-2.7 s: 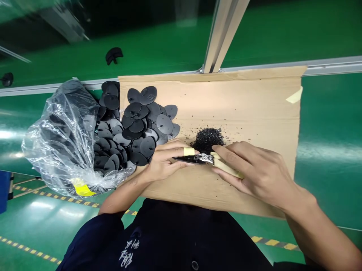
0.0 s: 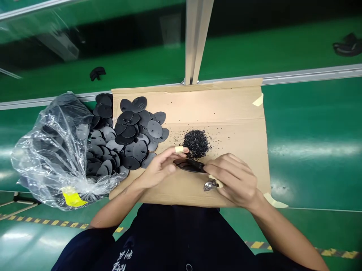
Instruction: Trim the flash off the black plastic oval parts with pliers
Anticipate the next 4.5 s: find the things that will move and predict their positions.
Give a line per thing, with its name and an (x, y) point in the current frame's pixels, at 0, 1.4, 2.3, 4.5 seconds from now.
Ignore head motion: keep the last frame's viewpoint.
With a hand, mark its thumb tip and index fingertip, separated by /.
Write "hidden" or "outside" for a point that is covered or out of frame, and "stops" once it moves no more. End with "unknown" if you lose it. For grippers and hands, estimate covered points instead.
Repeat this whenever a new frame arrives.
yellow-handled cutting pliers: (215, 183) (204, 167) (205, 167) (254, 128)
black oval plastic assembly: (190, 166) (186, 173) (189, 172) (91, 76)
left hand: (181, 168)/(192, 153) (180, 167)/(192, 160) (184, 170)/(192, 164) unknown
right hand: (210, 169)/(200, 171) (208, 158)/(206, 161) (212, 157)/(208, 164) (245, 123)/(250, 121)

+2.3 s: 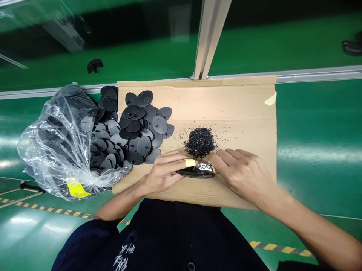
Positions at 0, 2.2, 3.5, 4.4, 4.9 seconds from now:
yellow-handled cutting pliers: (210, 167) (262, 128) (263, 138) stops
black oval plastic assembly: (196, 172) (89, 66) stops
black curved plastic piece: (94, 66) hidden (234, 128) (240, 127) (246, 127)
black oval plastic disc: hidden hidden (174, 117) (214, 158) (204, 145)
right hand: (219, 157)/(214, 163) (255, 122)/(261, 121) (235, 114)/(213, 108) (245, 117)/(218, 114) (249, 117)/(220, 116)

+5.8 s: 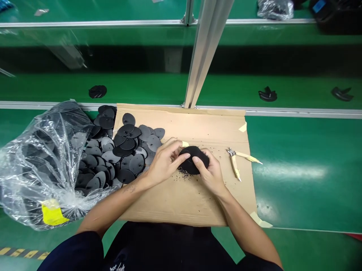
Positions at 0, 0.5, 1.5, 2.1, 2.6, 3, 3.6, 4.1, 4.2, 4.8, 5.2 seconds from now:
yellow-handled cutting pliers: (237, 158) (237, 158) (237, 158) (237, 158) (237, 158) (237, 158) (239, 160) (255, 150) (243, 146) (197, 145) (199, 144)
black curved plastic piece: (200, 160) (200, 161) (195, 165) (193, 173) (193, 175) (194, 174) (184, 165) (182, 161) (182, 158) (172, 146) (176, 148)
black oval plastic disc: (192, 160) (191, 160) (191, 165) (191, 174) (192, 176) (193, 175) (184, 167) (182, 162) (181, 159) (171, 147) (175, 148)
left hand: (189, 153)/(186, 152) (189, 153)/(189, 150) (193, 167)/(198, 157) (195, 174)/(203, 163) (194, 177)/(204, 168) (196, 177)/(205, 165) (190, 166)/(190, 163) (192, 166)/(190, 158) (191, 162)/(189, 156) (176, 149)/(179, 142) (179, 151)/(182, 141)
right hand: (194, 153)/(194, 156) (192, 155)/(194, 157) (192, 163)/(190, 162) (192, 168)/(186, 165) (193, 169)/(186, 166) (194, 168)/(187, 164) (237, 166)/(241, 155) (250, 150)/(249, 144) (238, 149)/(237, 142) (196, 145)/(193, 136) (194, 145)/(195, 137)

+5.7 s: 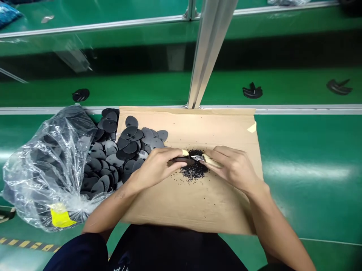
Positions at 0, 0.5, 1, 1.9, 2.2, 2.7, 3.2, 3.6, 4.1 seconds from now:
yellow-handled cutting pliers: (209, 160) (225, 165) (215, 171) (221, 173) (219, 173) (217, 176) (216, 174) (217, 171) (206, 196)
black curved plastic piece: (182, 160) (185, 161) (186, 158) (193, 168) (192, 169) (193, 173) (193, 171) (193, 167) (184, 177)
black oval plastic disc: (182, 161) (184, 161) (186, 159) (192, 171) (191, 171) (192, 175) (192, 173) (192, 168) (184, 178)
left hand: (188, 162)/(189, 157) (189, 167)/(192, 162) (187, 163)/(191, 157) (187, 169)/(199, 164) (186, 169)/(199, 164) (191, 170)/(199, 167) (192, 172)/(199, 166) (188, 173)/(192, 167) (191, 188)/(195, 176)
right hand: (205, 157)/(205, 154) (218, 164)/(221, 160) (205, 163)/(201, 158) (211, 167)/(208, 158) (211, 165)/(209, 160) (210, 169)/(208, 163) (216, 164)/(213, 164) (214, 170)/(210, 164) (206, 182)/(199, 182)

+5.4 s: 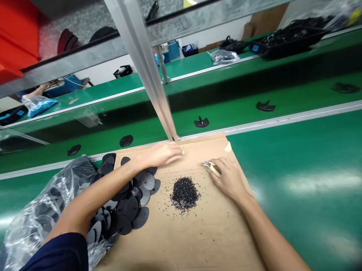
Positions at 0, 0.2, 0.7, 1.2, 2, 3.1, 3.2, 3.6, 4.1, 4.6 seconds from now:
yellow-handled cutting pliers: (213, 168) (212, 168) (215, 170) (197, 170) stops
black curved plastic piece: (201, 123) (201, 123) (205, 128) (190, 191) (179, 176) (180, 187) (180, 185) (180, 185) (180, 188) (181, 190)
left hand: (180, 155)/(178, 155) (205, 132)/(205, 132) (201, 123)/(205, 116) (183, 186)/(189, 185) unknown
right hand: (208, 167)/(207, 163) (208, 168)/(209, 162) (210, 168)/(209, 160) (190, 186)/(186, 175) (181, 174)/(187, 171) (176, 188)/(180, 185) (176, 186)/(180, 186) (177, 187)/(181, 186) (176, 189)/(184, 190) (177, 188)/(186, 194)

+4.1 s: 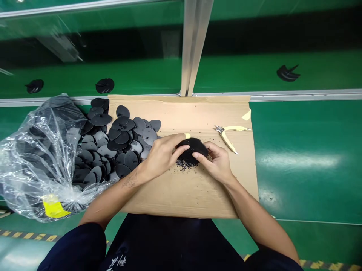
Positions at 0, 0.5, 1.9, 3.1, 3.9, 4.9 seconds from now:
yellow-handled cutting pliers: (227, 135) (227, 135) (227, 135) (233, 120) (207, 144) (219, 148)
black curved plastic piece: (198, 151) (199, 153) (199, 163) (181, 155) (173, 145) (191, 149)
black oval plastic disc: (190, 151) (193, 154) (196, 164) (182, 156) (173, 146) (190, 150)
left hand: (190, 145)/(191, 138) (191, 149)/(193, 143) (201, 166)/(212, 152) (187, 157)/(184, 149) (184, 150)/(186, 137) (190, 155)/(190, 145)
right hand: (192, 151)/(198, 153) (194, 150)/(199, 157) (201, 161)/(196, 158) (229, 124)/(231, 115) (199, 149)/(199, 134) (213, 147)/(215, 140)

